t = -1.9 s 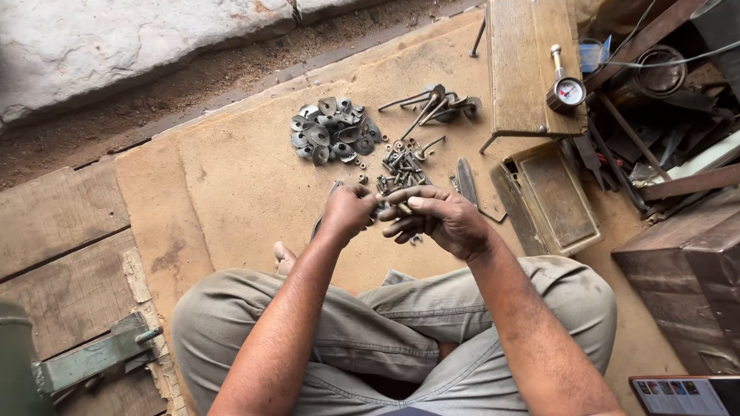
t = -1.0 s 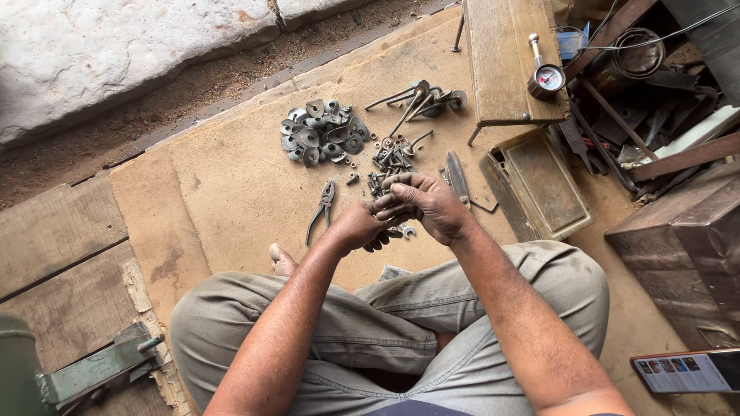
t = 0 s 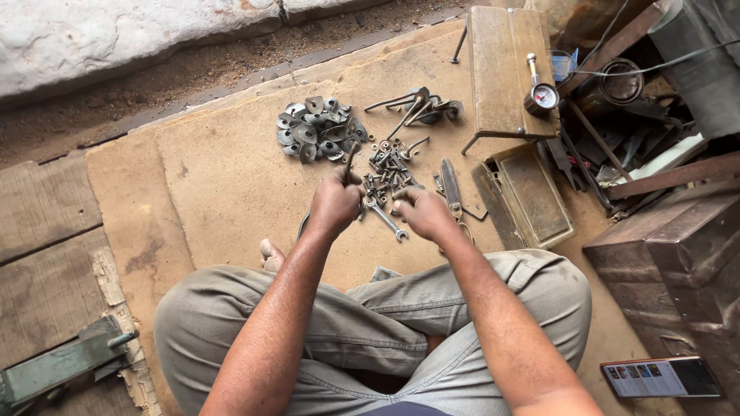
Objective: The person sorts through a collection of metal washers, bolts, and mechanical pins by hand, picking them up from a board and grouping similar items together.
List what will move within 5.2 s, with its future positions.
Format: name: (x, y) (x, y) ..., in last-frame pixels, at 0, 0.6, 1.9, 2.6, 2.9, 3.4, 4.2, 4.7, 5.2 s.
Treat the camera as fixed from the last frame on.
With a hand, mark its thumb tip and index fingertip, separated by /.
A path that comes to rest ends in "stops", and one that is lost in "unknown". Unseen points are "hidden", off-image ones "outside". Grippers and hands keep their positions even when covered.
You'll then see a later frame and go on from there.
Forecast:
bent metal bolt with washer and nut: (349, 169) (321, 146) (365, 166) (366, 169) (368, 169) (350, 167) (344, 165) (343, 166) (357, 188)
curved metal bolt with round washer: (416, 144) (416, 144) (405, 167) (389, 175) (389, 175) (378, 168) (371, 174) (385, 156) (387, 222)
left hand: (354, 189)/(358, 184) (331, 161)/(338, 158) (380, 176)/(378, 181) (383, 183)/(383, 186) (381, 183)/(383, 185) (364, 181)/(365, 187) (358, 173)/(360, 179) (352, 174)/(355, 173) (367, 197)/(365, 180)
right hand: (398, 206)/(397, 200) (427, 148)/(427, 137) (407, 149)/(407, 163) (386, 158)/(385, 169) (386, 157)/(384, 169) (380, 172)/(377, 169) (371, 182)/(370, 181) (387, 149)/(384, 161) (384, 155)/(385, 169)

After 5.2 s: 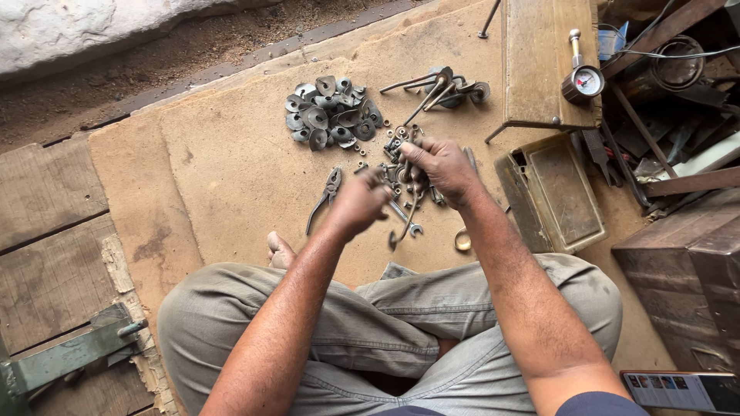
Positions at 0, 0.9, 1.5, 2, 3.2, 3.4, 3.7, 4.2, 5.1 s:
bent metal bolt with washer and nut: (372, 180) (353, 149) (347, 152) (350, 172) (324, 172) stops
curved metal bolt with round washer: (406, 223) (418, 209) stops
dark open-ended wrench: hidden hidden hidden hidden (424, 130) (385, 174) (356, 149) (349, 168) (343, 155)
left hand: (384, 191)/(381, 170) (363, 165)/(361, 166) (364, 154)/(360, 166) (367, 174)/(355, 178) (325, 177)/(320, 178) (331, 181)/(322, 183) (331, 183)/(317, 182) (321, 184)/(317, 183) (326, 178)/(316, 177)
right hand: (405, 147)/(406, 162) (455, 171)/(454, 167) (436, 169)/(440, 164) (433, 165)/(433, 161) (430, 152)/(430, 152) (381, 175)/(381, 174) (362, 179)/(362, 172) (345, 192)/(350, 191) (351, 186)/(356, 180)

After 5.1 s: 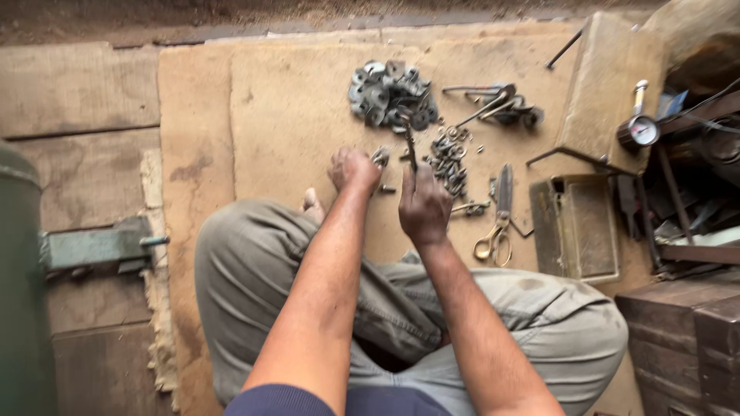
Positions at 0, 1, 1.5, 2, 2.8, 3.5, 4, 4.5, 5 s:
dark open-ended wrench: (410, 147) (420, 162) (400, 175) (419, 158) (401, 177) (402, 163) (433, 127) (399, 176) (437, 137)
left hand: (375, 169)/(366, 165) (388, 169)/(376, 166) (390, 169)/(377, 166) (372, 155)/(381, 152) (379, 159)/(375, 160) (375, 155)/(370, 160) (376, 151)/(370, 158) (376, 152)/(367, 156) (370, 150)/(363, 158)
right hand: (407, 178)/(411, 174) (415, 180)/(421, 181) (409, 186)/(416, 184) (418, 180)/(421, 188) (404, 196)/(411, 201) (408, 175)/(413, 175) (418, 168)/(421, 163) (406, 184)/(413, 176) (423, 177)/(424, 178)

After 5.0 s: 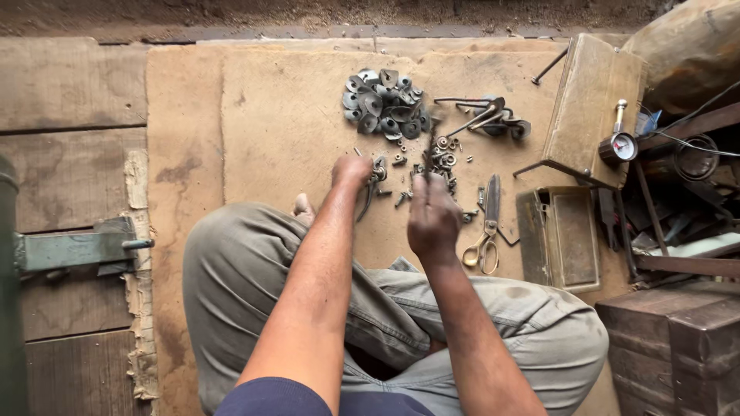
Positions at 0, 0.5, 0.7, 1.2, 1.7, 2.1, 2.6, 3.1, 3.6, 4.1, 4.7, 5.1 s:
bent metal bolt with washer and nut: (370, 165) (370, 167) (372, 165) (394, 166) (400, 156) (403, 156) (402, 157) (408, 161) (414, 174) (427, 183) (420, 181) (413, 169)
dark open-ended wrench: (430, 150) (417, 172) (415, 186) (439, 179) (438, 178) (426, 182) (423, 183) (420, 182) (426, 187) (440, 193) stops
left hand: (363, 160)/(355, 167) (365, 162)/(355, 156) (365, 168)/(367, 158) (380, 172)/(386, 168) (398, 160)/(396, 166) (399, 153)/(398, 148) (399, 154)/(405, 146) (411, 157)/(414, 149) (422, 180)/(424, 168) (433, 187)/(442, 179) (427, 184)/(433, 181) (414, 174)/(424, 161)
right hand: (416, 189)/(416, 190) (423, 198)/(416, 209) (423, 201)/(412, 203) (438, 210)/(430, 198) (444, 189)/(436, 195) (429, 195)/(424, 197) (426, 196)/(422, 199) (424, 196)/(419, 199) (436, 195)/(430, 198) (440, 193)/(451, 215) (437, 197)/(446, 212) (439, 196)/(432, 201)

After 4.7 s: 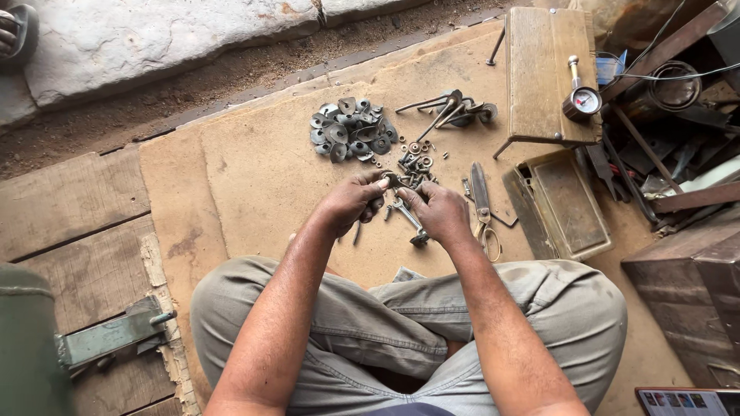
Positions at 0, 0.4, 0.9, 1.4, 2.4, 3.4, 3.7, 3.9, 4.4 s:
bent metal bolt with washer and nut: (382, 184) (373, 175) (373, 177) (365, 179) (366, 174) (370, 181) (374, 195) (380, 190) (390, 188)
left hand: (387, 184)/(395, 180) (374, 179)/(382, 164) (377, 178)/(384, 171) (363, 170)/(364, 175) (356, 160)/(366, 173) (375, 179)/(380, 181) (383, 186)/(383, 184) (386, 185)/(392, 185) (393, 188)/(407, 182)
right hand: (401, 193)/(419, 204) (405, 192)/(403, 198) (410, 188)/(406, 187) (408, 195)/(400, 189) (398, 200)/(388, 199) (403, 199)/(396, 199) (396, 195)/(401, 203) (398, 193)/(404, 201) (407, 188)/(415, 196)

